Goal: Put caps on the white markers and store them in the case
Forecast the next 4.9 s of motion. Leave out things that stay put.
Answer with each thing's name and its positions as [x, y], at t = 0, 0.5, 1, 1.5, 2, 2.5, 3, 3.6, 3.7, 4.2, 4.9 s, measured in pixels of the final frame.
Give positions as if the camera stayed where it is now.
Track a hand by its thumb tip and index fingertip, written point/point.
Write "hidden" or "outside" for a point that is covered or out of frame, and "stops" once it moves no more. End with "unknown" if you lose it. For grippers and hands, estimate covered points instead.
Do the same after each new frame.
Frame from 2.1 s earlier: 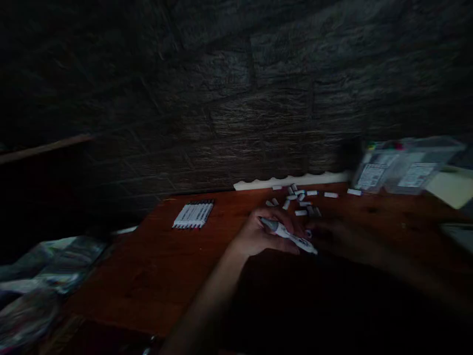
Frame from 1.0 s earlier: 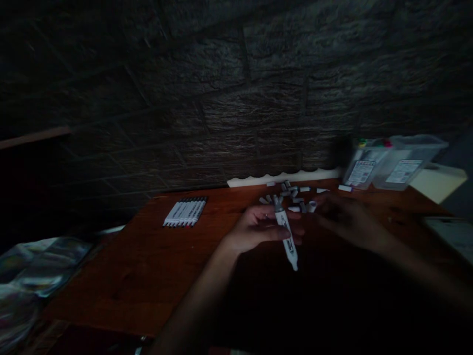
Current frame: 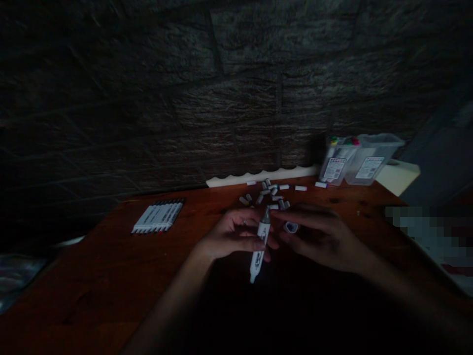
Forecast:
white marker: [260, 245] [259, 242] [245, 200] [240, 192] [246, 194] [238, 197] [253, 204] [253, 205] [262, 202] [269, 211] [321, 183]
white marker cap with purple end: [291, 227] [289, 224] [287, 202] [287, 199] [274, 213] [277, 216] [275, 227] [275, 228] [275, 228] [275, 228] [274, 222]
left hand: [264, 249]/[270, 233] [263, 242]/[272, 229] [242, 193]/[243, 188] [233, 190]/[235, 186] [237, 189]/[236, 185] [233, 188]/[235, 186] [256, 200]/[255, 199] [259, 207]/[256, 200] [265, 212]/[261, 196] [274, 220]/[267, 197] [280, 228]/[280, 223]
right hand: [288, 240]/[271, 216] [288, 237]/[272, 214] [285, 210]/[283, 200] [290, 207]/[287, 200] [279, 223]/[275, 211] [280, 224]/[277, 213] [280, 235]/[274, 222] [286, 204]/[283, 204] [283, 206]/[279, 201] [282, 212]/[277, 206] [338, 164]/[333, 169]

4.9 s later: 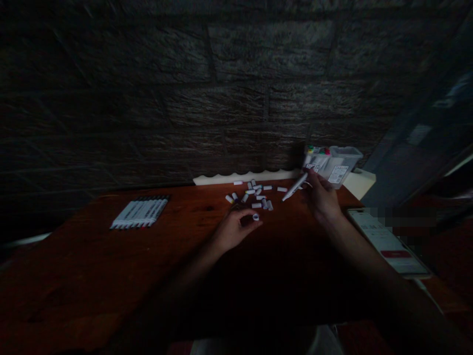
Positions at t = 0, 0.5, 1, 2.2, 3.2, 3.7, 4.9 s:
white marker: [297, 184] [284, 185] [296, 192] [302, 194] [268, 200] [266, 202] [246, 188]
white marker cap with purple end: [256, 217] [253, 205] [253, 204] [255, 206] [250, 210] [249, 211] [235, 198]
left hand: [261, 223]/[261, 218] [257, 213]/[259, 206] [256, 213]/[260, 207] [258, 216]/[263, 207] [258, 215]/[257, 208] [255, 218]/[259, 208] [242, 202]/[241, 199]
right hand: [310, 169]/[307, 173] [297, 175]/[290, 176] [275, 199]/[276, 192] [281, 195]/[281, 186] [273, 195]/[268, 201] [271, 198]/[271, 206] [281, 186]/[276, 186]

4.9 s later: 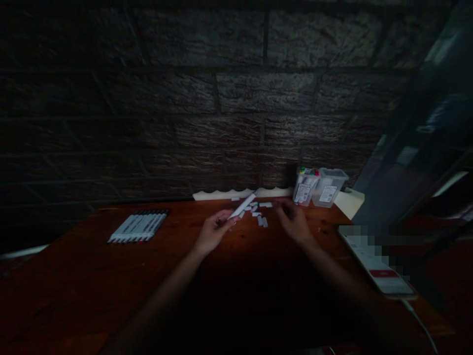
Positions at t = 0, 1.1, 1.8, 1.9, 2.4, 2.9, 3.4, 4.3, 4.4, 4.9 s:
white marker: [242, 206] [256, 225] [264, 234] [264, 235] [247, 226] [255, 232] [282, 224] [288, 206] [299, 191] [316, 181]
white marker cap with purple end: [232, 216] [233, 226] [241, 232] [241, 233] [237, 218] [239, 217] [286, 208] [306, 197] [322, 193] [327, 182]
white marker cap with purple end: hidden [277, 224] [285, 237] [284, 237] [278, 243] [271, 249] [278, 241] [273, 214] [279, 190] hidden
left hand: [238, 220]/[238, 216] [241, 224]/[244, 226] [249, 231]/[251, 239] [251, 231]/[252, 237] [237, 215]/[240, 207] [242, 221]/[246, 214] [212, 203]/[219, 198] [223, 210]/[225, 210] [225, 212]/[227, 211] [228, 214]/[229, 213]
right hand: [274, 205]/[270, 205] [283, 196]/[264, 209] [296, 198]/[272, 207] [290, 199]/[271, 210] [254, 232]/[249, 225] [253, 233]/[249, 235] [297, 198]/[283, 221] [299, 192]/[292, 204] [312, 187]/[307, 191] [321, 184]/[323, 171]

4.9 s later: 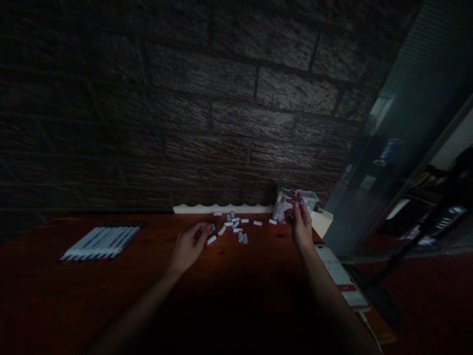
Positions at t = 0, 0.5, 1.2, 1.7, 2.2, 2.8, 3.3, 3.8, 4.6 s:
white marker: [293, 201] [291, 198] [290, 203] [289, 204] [283, 196] hidden hidden hidden hidden
left hand: [210, 229]/[212, 228] [212, 230]/[213, 229] [212, 232]/[215, 231] [213, 232]/[215, 231] [214, 233]/[216, 232] [213, 233]/[215, 231] [207, 234]/[205, 228] [204, 233]/[203, 229] [169, 235]/[167, 234]
right hand: [296, 204]/[298, 192] [296, 204]/[303, 189] [294, 204]/[296, 192] [296, 204]/[306, 188] [277, 210]/[273, 202] [255, 230]/[251, 235] [258, 229]/[255, 232] [255, 233]/[252, 235] [253, 235]/[250, 237]

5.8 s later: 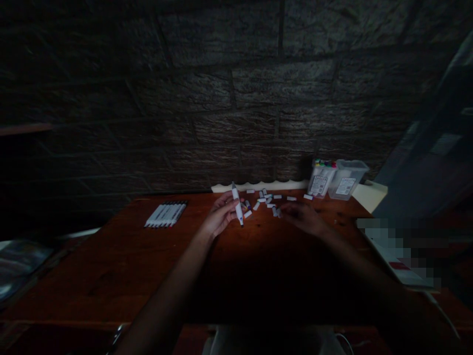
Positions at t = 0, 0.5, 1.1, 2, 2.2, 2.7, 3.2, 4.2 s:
white marker: [237, 204] [238, 206] [245, 214] [274, 228] [274, 223] [285, 207] [264, 201] [257, 207]
left hand: [238, 202]/[238, 194] [239, 203]/[238, 195] [247, 214]/[249, 208] [267, 236]/[270, 228] [265, 229]/[268, 227] [248, 201]/[251, 202] [259, 210]/[259, 202] [251, 216]/[252, 207]
right hand: [282, 215]/[278, 211] [282, 218]/[278, 216] [283, 213]/[279, 214] [276, 222]/[269, 214] [279, 218]/[270, 210] [295, 198]/[292, 196] [283, 206]/[280, 202] [280, 213]/[279, 210]

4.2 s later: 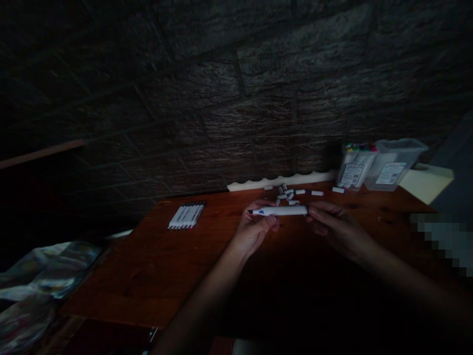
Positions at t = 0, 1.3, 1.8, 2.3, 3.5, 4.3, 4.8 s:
left hand: [274, 218]/[274, 206] [275, 213]/[277, 200] [276, 217]/[278, 204] [275, 216]/[277, 206] [278, 220]/[279, 202] [272, 206]/[275, 197] [276, 210]/[277, 200]

